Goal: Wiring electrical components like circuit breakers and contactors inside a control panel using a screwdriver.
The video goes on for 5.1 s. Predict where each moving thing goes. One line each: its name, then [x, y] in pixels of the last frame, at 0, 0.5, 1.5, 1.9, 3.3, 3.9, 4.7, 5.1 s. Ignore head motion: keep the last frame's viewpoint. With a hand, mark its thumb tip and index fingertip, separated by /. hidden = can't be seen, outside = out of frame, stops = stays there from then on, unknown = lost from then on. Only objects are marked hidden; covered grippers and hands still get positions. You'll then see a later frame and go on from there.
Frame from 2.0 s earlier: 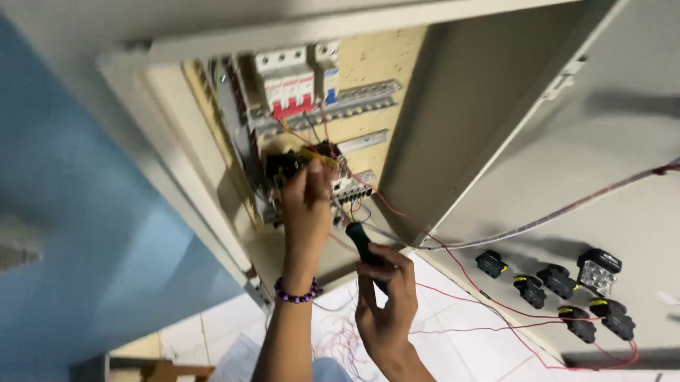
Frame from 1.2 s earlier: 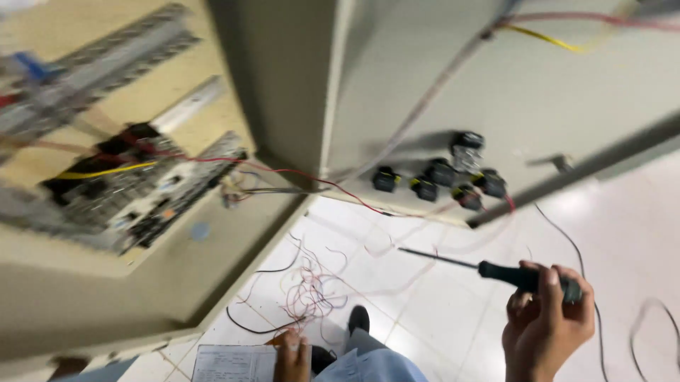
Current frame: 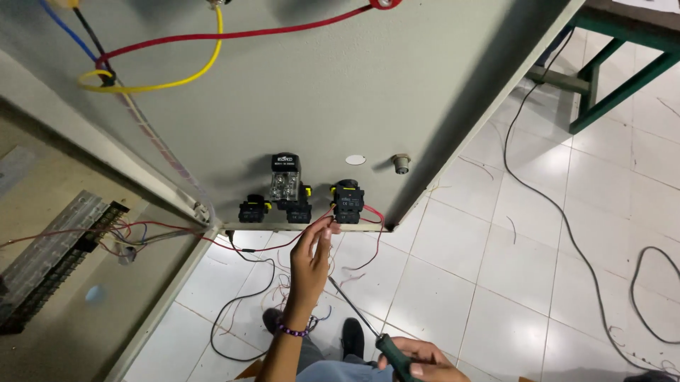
green-handled screwdriver: [382, 342] [368, 317] [342, 309] [338, 306] [352, 286] [348, 292] [348, 298] [351, 304]
long thin red wire: [197, 235] [203, 245] [190, 240] [187, 238] [190, 228] [190, 230] [180, 234] [180, 237]
left hand: [326, 234]/[331, 219] [333, 235]/[337, 220] [331, 235]/[340, 236] [331, 235]/[339, 231] [341, 203]/[349, 213] [341, 207]/[337, 229] [329, 229]/[339, 235] [329, 234]/[340, 246]
right hand: [409, 366]/[379, 352] [372, 353]/[358, 331] [349, 315]/[323, 324] [337, 313]/[327, 331] [360, 284]/[334, 293] [345, 297]/[351, 302] [349, 294]/[346, 306] [336, 308]/[351, 307]

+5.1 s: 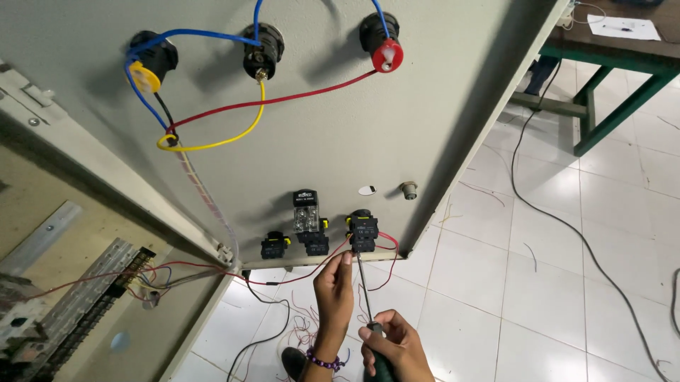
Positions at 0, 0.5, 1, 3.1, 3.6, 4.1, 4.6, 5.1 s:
green-handled screwdriver: [373, 326] [378, 331] [399, 338] hidden hidden [415, 339] [425, 261] [457, 286]
left hand: [347, 257]/[358, 268] [358, 305]/[350, 292] [367, 239]/[373, 244] [367, 260]/[369, 258] [366, 259]/[370, 257] [366, 243]/[371, 248] [368, 245]/[365, 259] [368, 250]/[370, 252]
right hand: [359, 330]/[373, 329] [378, 331]/[367, 336] [401, 333]/[381, 323] unknown

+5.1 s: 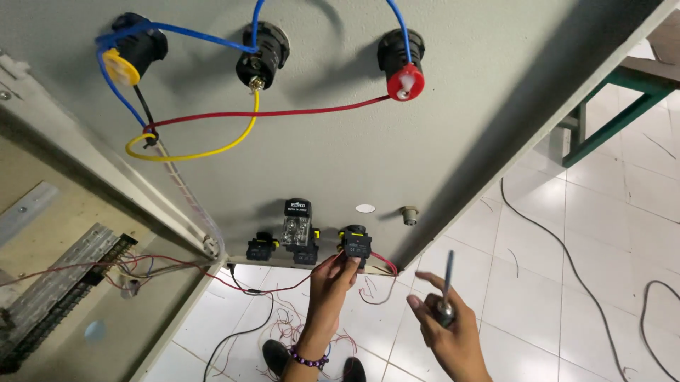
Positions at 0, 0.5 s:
green-handled screwdriver: [445, 301] [380, 347]
left hand: [357, 258]/[359, 260] [353, 240]/[376, 249]
right hand: [410, 303]/[409, 284] [371, 373]/[365, 364]

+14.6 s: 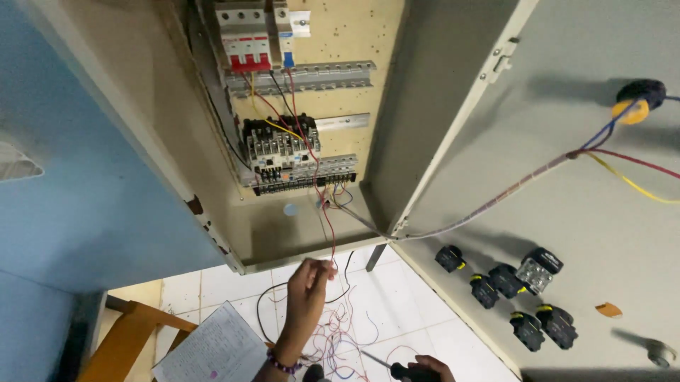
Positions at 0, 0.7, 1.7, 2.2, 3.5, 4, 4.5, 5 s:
green-handled screwdriver: [396, 369] [397, 339] [337, 163] [341, 160] [347, 181] [330, 147] [331, 122] [379, 236]
long thin red wire: [327, 218] [306, 170] [301, 198] [315, 229] hidden hidden hidden hidden
left hand: [327, 265]/[332, 270] [311, 171]/[304, 179] [303, 221]/[316, 209] [317, 251]/[332, 248] unknown
right hand: [403, 374]/[415, 359] [400, 338]/[407, 326] [354, 202]/[384, 199] [365, 204]/[389, 188] [321, 100]/[332, 93] [299, 74]/[308, 89] [303, 92]/[312, 68] [386, 223]/[403, 203]

